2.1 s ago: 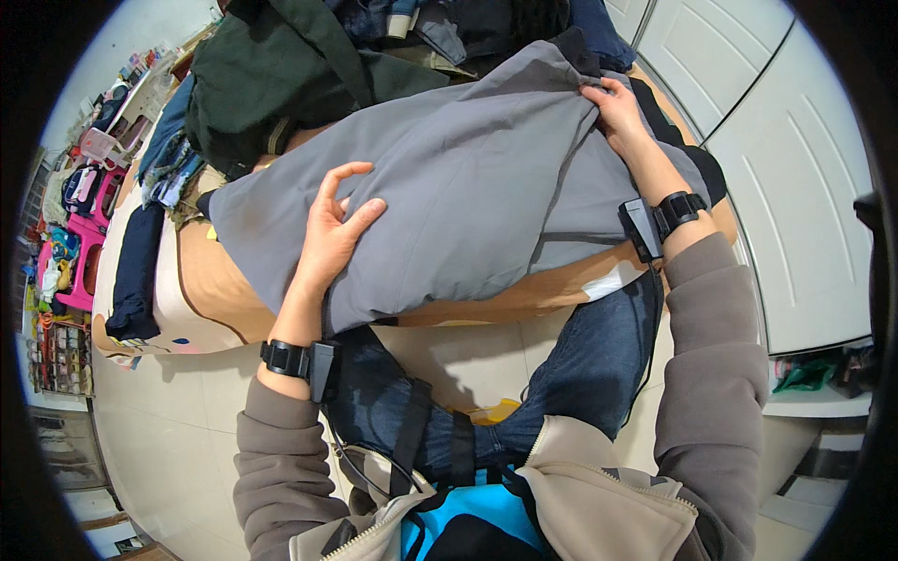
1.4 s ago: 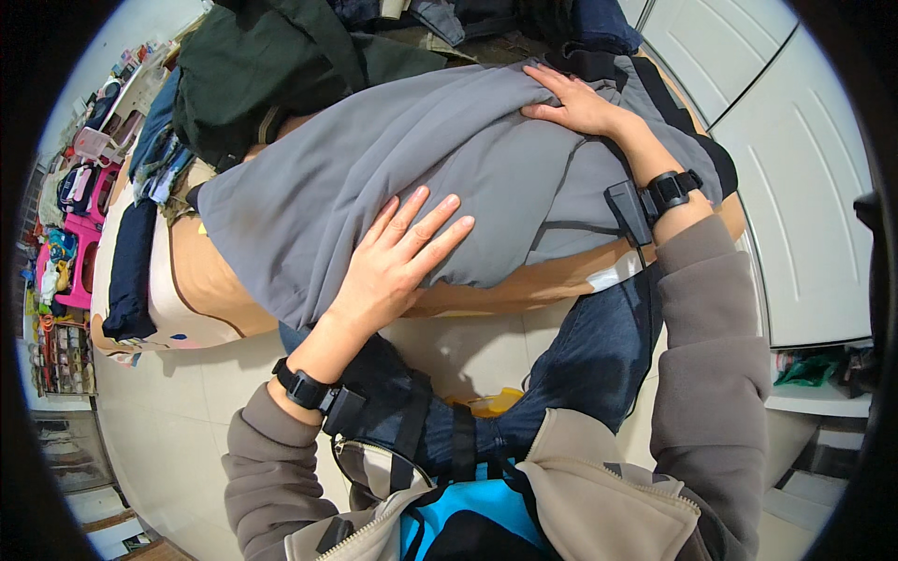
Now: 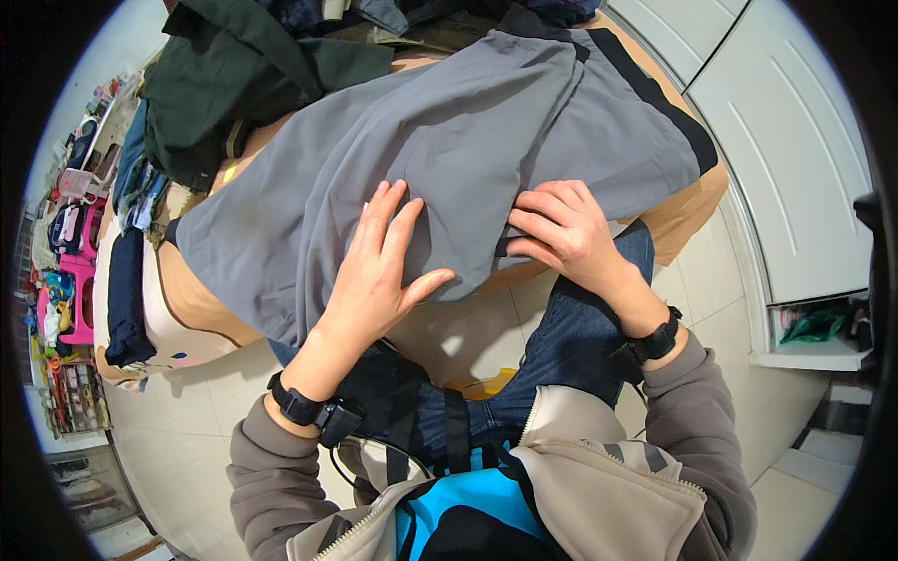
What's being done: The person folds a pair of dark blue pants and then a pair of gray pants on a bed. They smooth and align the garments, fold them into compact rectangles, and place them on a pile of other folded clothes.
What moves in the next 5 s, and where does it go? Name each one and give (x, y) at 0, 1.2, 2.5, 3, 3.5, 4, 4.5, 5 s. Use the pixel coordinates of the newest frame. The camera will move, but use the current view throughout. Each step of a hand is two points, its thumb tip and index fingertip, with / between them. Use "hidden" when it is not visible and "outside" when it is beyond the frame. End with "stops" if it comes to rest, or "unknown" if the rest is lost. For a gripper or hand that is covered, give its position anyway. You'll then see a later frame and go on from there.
gray pants with black waistband: (446, 171) (394, 195) (506, 164) (483, 166) (482, 169) (476, 169) (369, 203) (462, 115)
left hand: (446, 275)/(417, 206) (224, 298)/(222, 297) (441, 200)/(413, 131) (361, 219)/(314, 195) (374, 229)/(376, 221) (324, 199)/(349, 199) (188, 196)/(189, 162) (559, 153)/(521, 155)
right hand: (522, 243)/(521, 218) (419, 256)/(395, 179) (419, 129)/(460, 71) (490, 84)/(515, 53) (451, 82)/(470, 30) (416, 139)/(414, 83) (306, 160)/(329, 122) (531, 97)/(498, 102)

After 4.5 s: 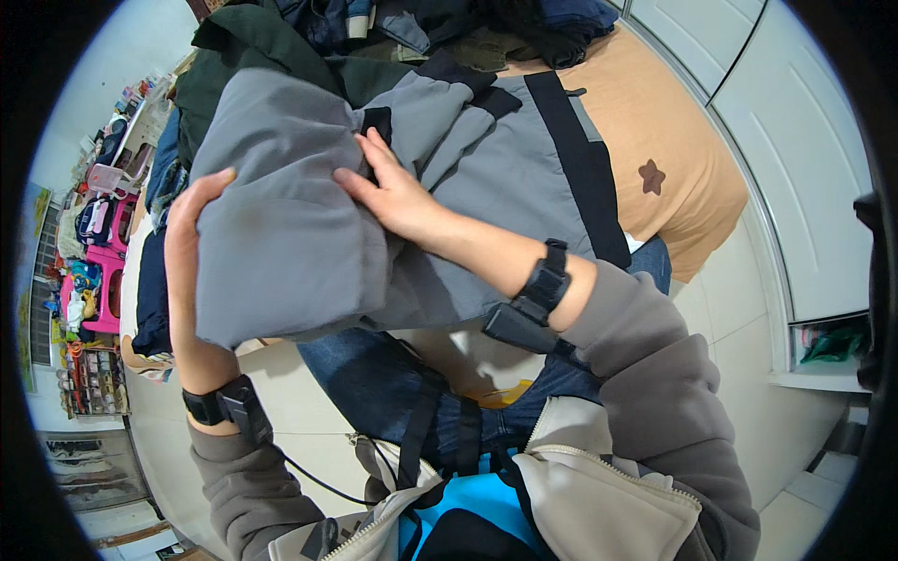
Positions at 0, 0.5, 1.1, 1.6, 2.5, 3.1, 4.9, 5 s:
gray pants with black waistband: (393, 217) (478, 136) (512, 177) (511, 183) (532, 214) (452, 154) (441, 173) (441, 174)
left hand: (222, 205)/(223, 174) (569, 173)/(535, 174) (430, 113)/(376, 105) (426, 105)/(417, 106) (460, 122)/(451, 123) (324, 153)/(325, 159) (320, 233)/(329, 226) (316, 229)/(328, 223)
right hand: (333, 175)/(356, 137) (541, 120)/(514, 122) (628, 139)/(628, 137) (582, 267)/(547, 252) (615, 266)/(597, 248) (566, 98)/(560, 93) (629, 169)/(609, 176) (633, 158)/(604, 171)

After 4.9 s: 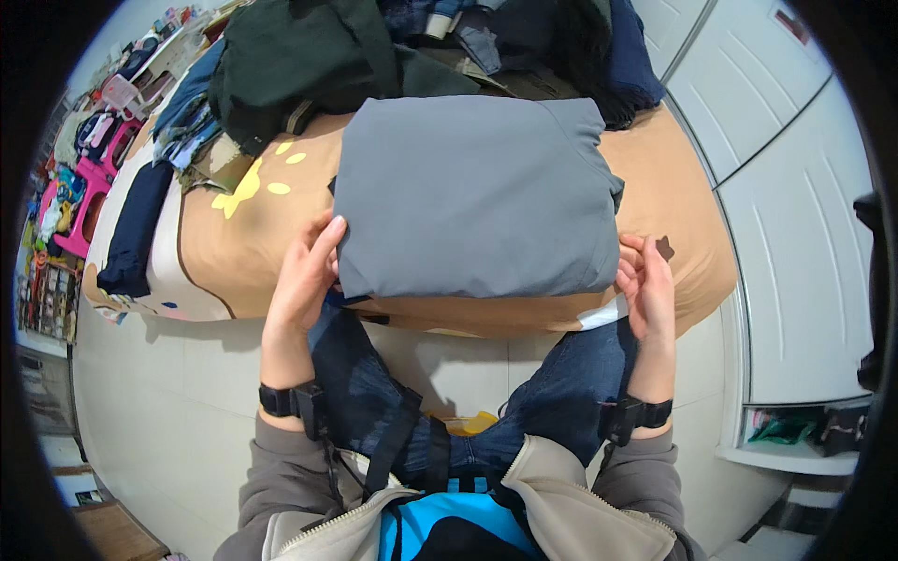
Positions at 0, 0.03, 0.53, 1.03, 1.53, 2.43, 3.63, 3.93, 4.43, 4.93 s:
gray pants with black waistband: (477, 196) (476, 197) (474, 188) (475, 200) (447, 205) (449, 205) (493, 208) (497, 210) (485, 203) (488, 201)
left hand: (337, 219)/(342, 214) (334, 214)/(342, 211) (350, 156)/(383, 162) (341, 199)/(364, 168) (374, 197)/(377, 185) (391, 180)/(393, 170) (444, 165)/(443, 110) (414, 163)/(419, 121) (330, 171)/(357, 174) (378, 124)/(399, 142)
right hand: (644, 239)/(623, 241) (651, 230)/(620, 235) (584, 151)/(568, 149) (398, 211)/(357, 208) (439, 172)/(414, 175) (470, 73)/(484, 66) (525, 153)/(526, 104) (562, 135)/(554, 97) (626, 196)/(630, 172) (629, 197)/(643, 213)

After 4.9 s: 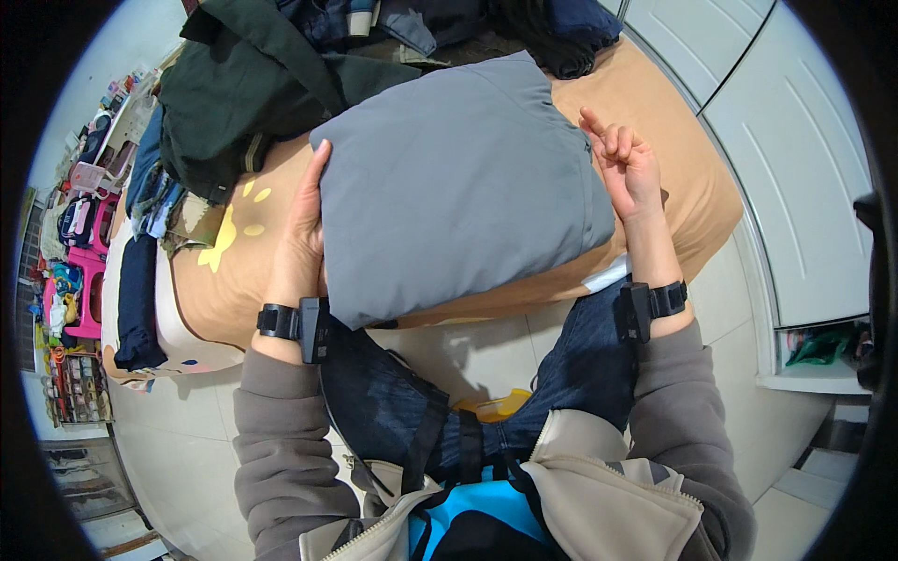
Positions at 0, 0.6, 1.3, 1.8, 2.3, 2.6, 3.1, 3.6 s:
gray pants with black waistband: (460, 185) (459, 185) (446, 220) (446, 250) (454, 263) (402, 271) (367, 243) (364, 237)
left hand: (328, 140)/(357, 149) (331, 147)/(358, 151) (293, 190)/(344, 191) (310, 163)/(370, 181) (410, 307)/(414, 226) (345, 304)/(343, 251) (307, 280)/(329, 270) (294, 260)/(320, 256)
right hand: (608, 144)/(626, 158) (566, 110)/(540, 124) (526, 159)/(511, 142) (529, 187)/(511, 162) (529, 196)/(511, 168) (453, 159)/(416, 131) (479, 164)/(468, 150) (499, 190)/(487, 176)

